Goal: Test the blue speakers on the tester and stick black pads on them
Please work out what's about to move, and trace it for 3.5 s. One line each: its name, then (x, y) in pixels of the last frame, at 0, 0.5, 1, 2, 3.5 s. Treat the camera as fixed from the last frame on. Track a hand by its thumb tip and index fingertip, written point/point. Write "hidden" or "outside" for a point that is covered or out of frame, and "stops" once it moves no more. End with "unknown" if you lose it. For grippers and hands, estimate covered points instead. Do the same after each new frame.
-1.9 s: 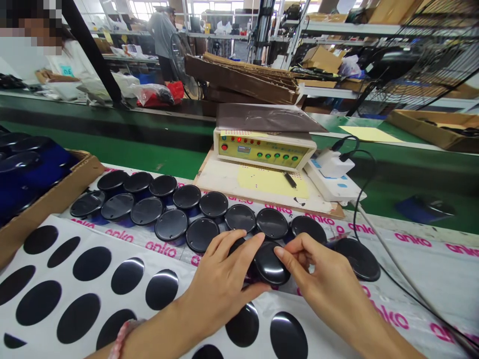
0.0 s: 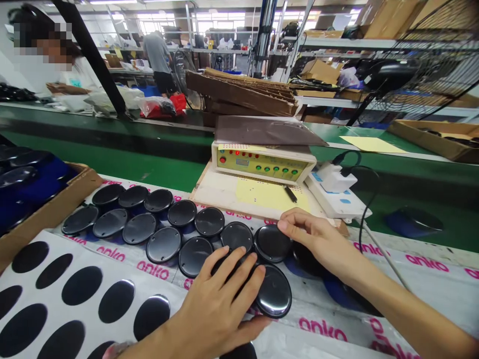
left hand: (267, 311)/(265, 270) (266, 309)/(265, 269) (265, 309)/(264, 270) (266, 311)/(264, 272) (213, 322)/(207, 295)
right hand: (279, 219)/(284, 234) (276, 224)/(281, 237) (277, 226)/(283, 238) (277, 229)/(279, 238) (263, 294)/(280, 306)

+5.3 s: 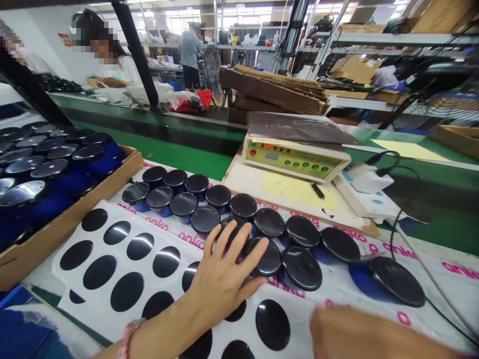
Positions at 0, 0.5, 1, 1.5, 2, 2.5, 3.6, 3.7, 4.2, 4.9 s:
round black pad: (272, 324) (269, 338) (308, 307) (271, 221) stops
left hand: (261, 272)/(265, 242) (240, 305)/(250, 296) (242, 302)/(246, 299) (258, 260)/(263, 238) (256, 260)/(263, 239) (256, 260)/(263, 240) (195, 279)/(205, 258) (193, 281)/(204, 265) (203, 274)/(203, 274) (216, 252)/(211, 227)

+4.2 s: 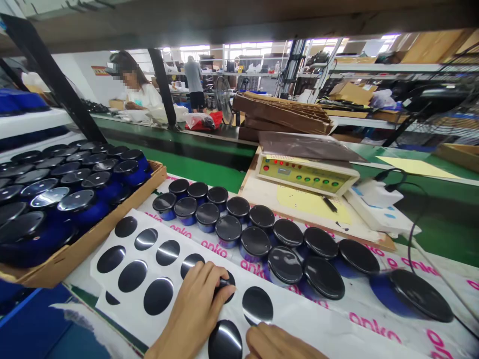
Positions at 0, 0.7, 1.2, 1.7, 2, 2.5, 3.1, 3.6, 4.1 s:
round black pad: hidden (270, 232) (256, 238) (255, 241) (255, 240) (253, 246) (255, 241) stops
round black pad: (257, 306) (257, 306) (257, 306) (257, 306) (257, 306) (257, 306) hidden hidden (255, 319)
left hand: (228, 284)/(227, 283) (242, 260)/(237, 236) (255, 258)/(240, 220) (256, 257)/(241, 221) (257, 256)/(241, 221) (255, 256)/(254, 226) (225, 286)/(228, 266) (227, 287)/(229, 267) (229, 288)/(230, 268)

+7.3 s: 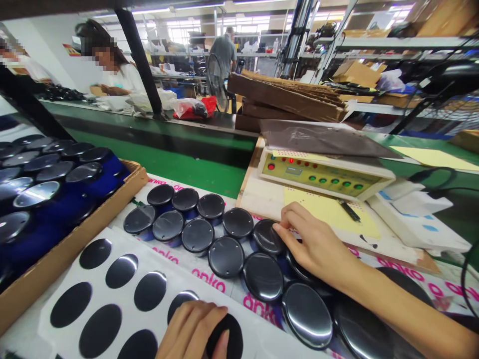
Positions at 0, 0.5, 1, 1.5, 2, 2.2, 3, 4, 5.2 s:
round black pad: hidden hidden (239, 346) (225, 254) stops
round black pad: (227, 337) (227, 337) (227, 337) (227, 337) (227, 337) (227, 337) (227, 337) (239, 218) (239, 221)

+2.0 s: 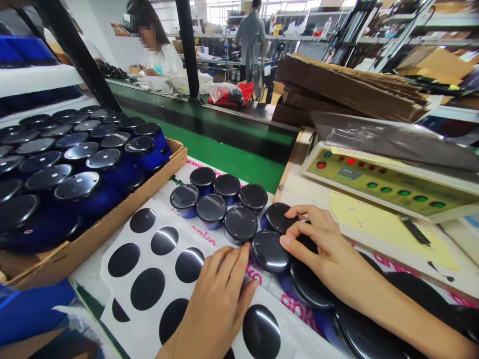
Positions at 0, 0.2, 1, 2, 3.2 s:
round black pad: (261, 332) (261, 332) (261, 332) (284, 215) (281, 219)
left hand: (253, 280)/(252, 245) (256, 282)/(253, 246) (228, 282)/(238, 256) (227, 291)/(232, 268) (229, 292)/(234, 268)
right hand: (282, 234)/(287, 248) (283, 235)/(289, 249) (272, 328)/(263, 316) (292, 200)/(299, 211) (290, 206)/(297, 212)

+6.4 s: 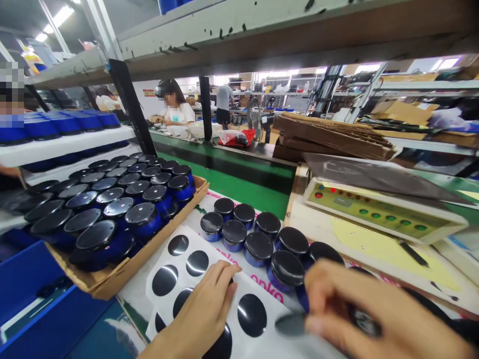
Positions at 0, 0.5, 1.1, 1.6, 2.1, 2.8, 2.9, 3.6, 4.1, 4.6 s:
round black pad: (253, 300) (261, 244) stops
round black pad: (251, 315) (251, 315) (251, 315) (251, 315) (261, 266) (271, 216) (270, 220) stops
left hand: (232, 280)/(243, 268) (263, 264)/(252, 231) (262, 262)/(251, 231) (263, 260)/(251, 230) (256, 261)/(252, 227) (257, 261)/(256, 232) stops

